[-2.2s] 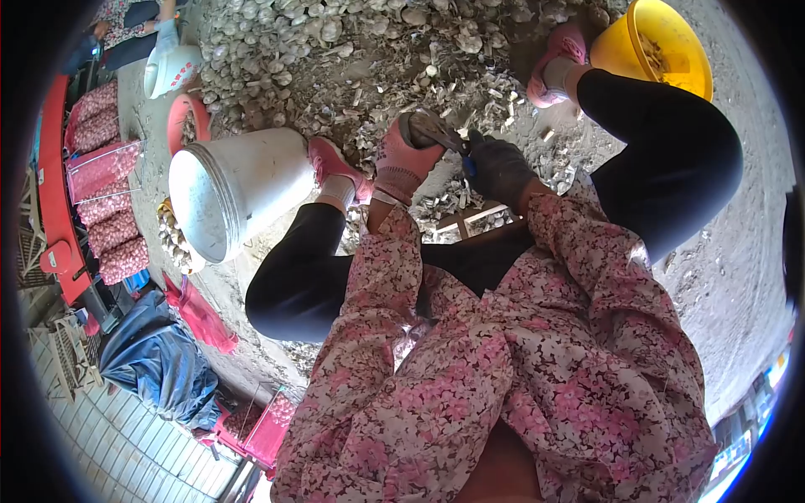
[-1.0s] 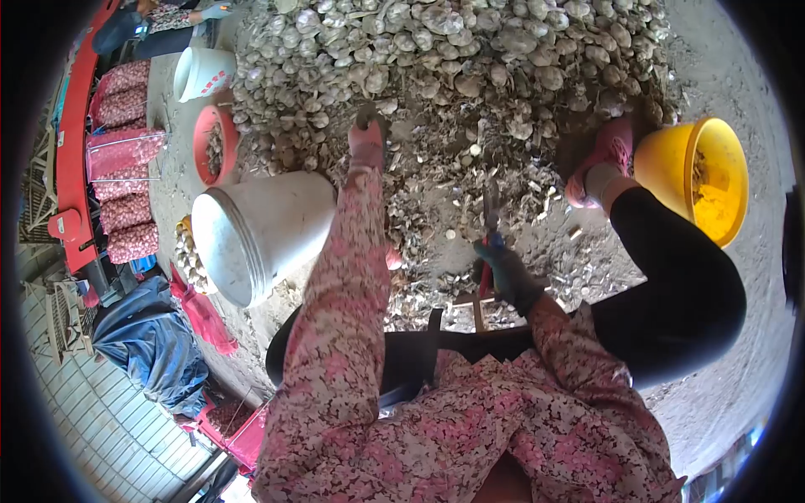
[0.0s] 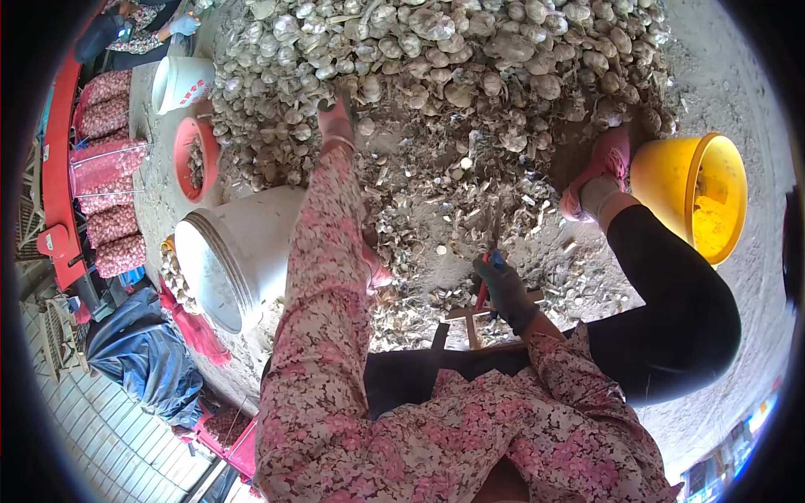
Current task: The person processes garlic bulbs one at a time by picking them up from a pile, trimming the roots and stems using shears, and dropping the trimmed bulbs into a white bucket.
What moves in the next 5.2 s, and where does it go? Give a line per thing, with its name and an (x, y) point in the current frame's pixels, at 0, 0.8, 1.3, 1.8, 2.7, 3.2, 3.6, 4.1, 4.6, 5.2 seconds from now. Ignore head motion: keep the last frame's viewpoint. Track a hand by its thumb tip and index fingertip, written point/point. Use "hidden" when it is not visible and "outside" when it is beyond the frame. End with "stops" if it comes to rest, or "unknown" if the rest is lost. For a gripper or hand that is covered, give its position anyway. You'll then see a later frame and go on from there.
shears with red and blue handles: (492, 251) (486, 246) (483, 294) (492, 260) (493, 278) (490, 249) (491, 237) (493, 273) (486, 296) (489, 254)
garlic bulb: hidden (437, 207) (441, 283) (439, 283) (210, 329) hidden hidden hidden hidden hidden
garlic bulb: hidden hidden hidden hidden hidden hidden (396, 134) (454, 246) (452, 282) (514, 330)
left hand: (345, 92)/(338, 91) (446, 222)/(432, 195) (458, 302)/(436, 268) (448, 301)/(440, 271) (238, 300)/(241, 261) (399, 95)/(373, 70) (412, 144)/(399, 130) (473, 267)/(440, 226) (467, 299)/(441, 263) (501, 344)/(508, 305)
right hand: (476, 262)/(476, 270) (495, 273)/(513, 237) (492, 311)/(500, 285) (492, 283)/(499, 272) (490, 279)/(470, 284) (478, 254)/(472, 261) (476, 259)/(494, 234) (489, 303)/(510, 267) (492, 314)/(503, 292) (505, 284)/(505, 270)

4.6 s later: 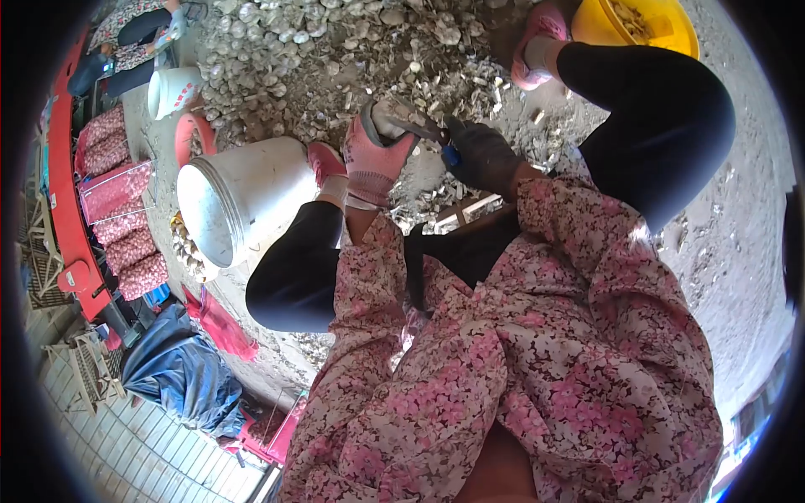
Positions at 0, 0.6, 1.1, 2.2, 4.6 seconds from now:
shears with red and blue handles: (435, 136) (442, 119) (440, 136) (472, 101) (450, 99)
garlic bulb: (390, 118) (468, 152) (365, 121) (197, 198) hidden
left hand: (411, 133)/(374, 102) (455, 164)/(455, 131) (353, 143)/(362, 107) (191, 229)/(185, 187) (277, 168)/(257, 153)
right hand: (448, 153)/(453, 129) (468, 143)/(466, 133) (430, 167)/(437, 157) (463, 93)/(457, 112) (440, 121)/(446, 125)

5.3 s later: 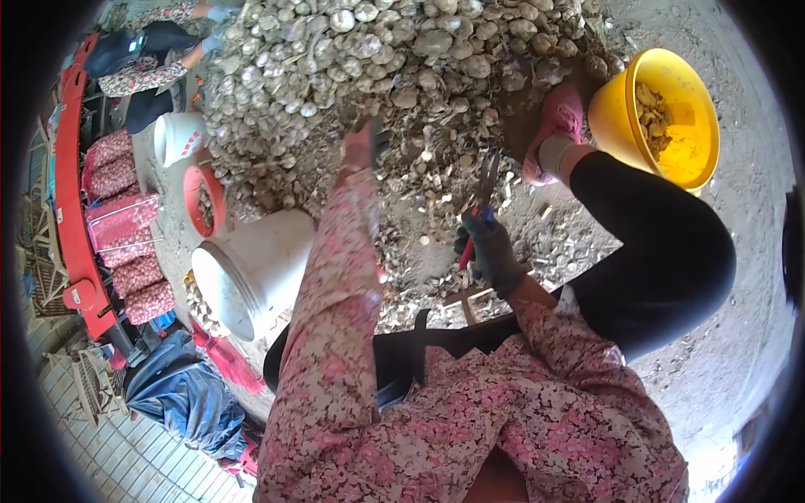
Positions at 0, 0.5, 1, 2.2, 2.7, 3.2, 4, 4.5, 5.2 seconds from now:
shears with red and blue handles: (481, 204) (477, 194) (462, 227) (446, 259) (459, 238) (468, 231) (475, 192) (461, 240) (443, 260)
garlic bulb: hidden (397, 106) (411, 199) (405, 248) (283, 288) hidden hidden hidden hidden
garlic bulb: hidden hidden hidden hidden hidden hidden (440, 154) (408, 208) (405, 249)
left hand: (372, 116)/(373, 116) (400, 105)/(403, 102) (393, 198)/(411, 192) (426, 259)/(393, 235) (277, 304)/(275, 277) (383, 150)/(378, 145) (449, 160)/(430, 141) (424, 219)/(421, 202) (427, 261)/(392, 231)
right hand: (465, 213)/(464, 223) (463, 213)/(475, 208) (453, 250)/(462, 238) (460, 273)/(464, 261) (457, 259)/(466, 259) (453, 231)/(452, 239) (470, 209)/(484, 193) (451, 261)/(460, 245) (449, 276)/(459, 248)

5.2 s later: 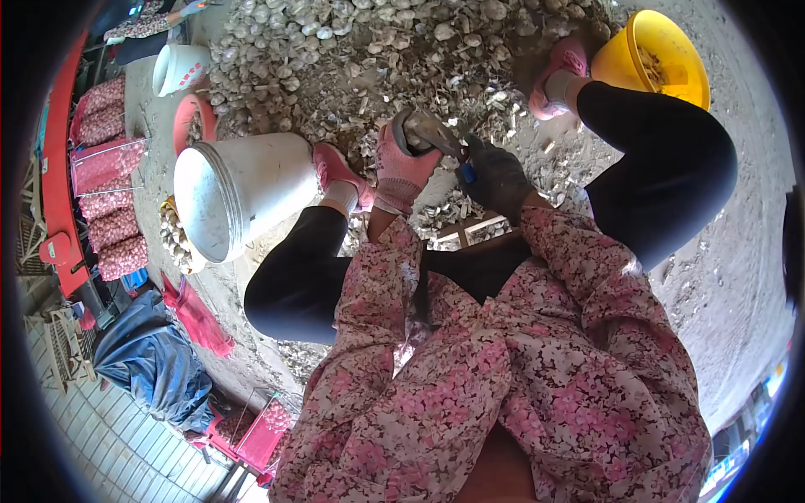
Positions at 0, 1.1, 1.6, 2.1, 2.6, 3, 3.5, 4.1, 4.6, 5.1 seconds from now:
shears with red and blue handles: (457, 153) (495, 107) (548, 42) (477, 83) (463, 156) (483, 124) (454, 147) (474, 121) (486, 106) (498, 72)
garlic bulb: outside outside outside (407, 63) (422, 143) (436, 141) (400, 119) hidden hidden hidden
left hand: (442, 145)/(408, 113) (428, 26)/(422, 14) outside (418, 82)/(397, 53) (441, 163)/(411, 126) (436, 163)/(428, 127) (376, 141)/(389, 110) (288, 80)/(295, 68) outside (464, 38)/(453, 23)
right hand: (462, 169)/(473, 144) (479, 103)/(473, 117) (528, 50)/(522, 53) (491, 106)/(509, 66) (477, 170)/(479, 153) (489, 144)/(492, 143) (445, 175)/(450, 163) (458, 123)/(457, 136) (473, 106)/(468, 118) (493, 90)/(514, 70)

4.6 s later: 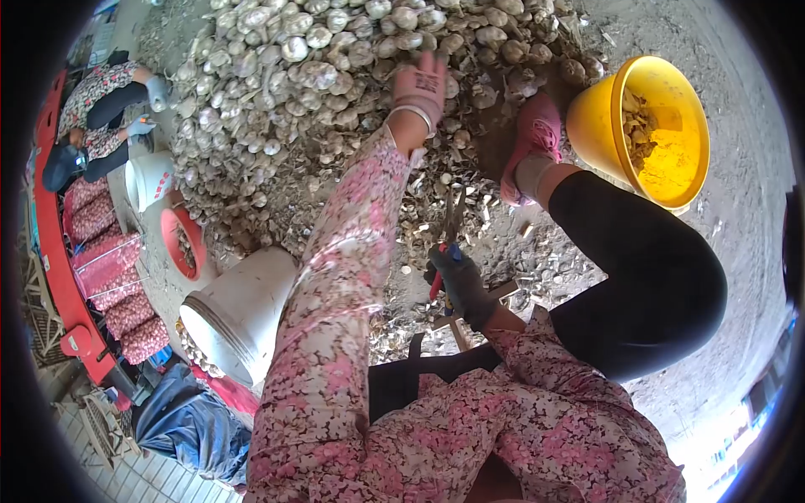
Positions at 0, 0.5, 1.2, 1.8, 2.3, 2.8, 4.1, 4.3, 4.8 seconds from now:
shears with red and blue handles: (448, 241) (453, 215) (435, 292) (430, 288) (431, 316) (431, 291) (449, 232) (428, 280) (417, 311)
garlic bulb: hidden (391, 162) (391, 288) (339, 269) (387, 311) (249, 339) hidden hidden hidden
garlic bulb: hidden hidden hidden hidden hidden hidden (393, 205) (380, 258) (367, 298)
left hand: (430, 82)/(437, 61) (408, 180)/(393, 152) (412, 298)/(392, 276) (357, 271)/(344, 259) (411, 321)/(387, 299) (249, 342)/(251, 324) (396, 206)/(397, 193) (388, 268)/(388, 256) (383, 312)/(360, 280)
right hand: (434, 250)/(432, 257) (450, 240)/(471, 207) (445, 306)/(449, 292) (439, 308)/(448, 283) (443, 326)/(443, 304) (433, 309)/(443, 299) (436, 257)/(450, 236) (429, 298)/(439, 268) (431, 325)/(434, 294)

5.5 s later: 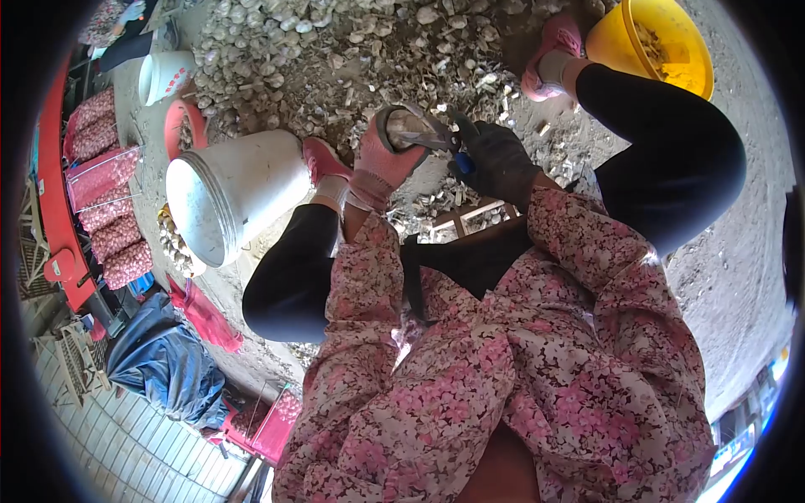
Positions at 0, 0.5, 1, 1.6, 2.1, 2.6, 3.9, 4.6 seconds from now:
shears with red and blue handles: (448, 145) (453, 130) (456, 102) (468, 72) (467, 81) (443, 118) (461, 77) (459, 82)
garlic bulb: (404, 128) (379, 135) hidden hidden hidden hidden hidden hidden
garlic bulb: hidden hidden hidden outside (429, 56) (390, 96) hidden hidden
left hand: (424, 145)/(396, 106) (391, 148)/(376, 116) (284, 109)/(287, 101) outside (439, 65)/(421, 43) (410, 120)/(382, 79) (304, 62)/(300, 55) outside
right hand: (460, 159)/(464, 130) (470, 145)/(473, 140) (452, 96)/(438, 121) (451, 85)/(465, 80) (466, 99)/(480, 92) (448, 139)/(461, 111) (457, 74)/(444, 96) (442, 93)/(447, 101)

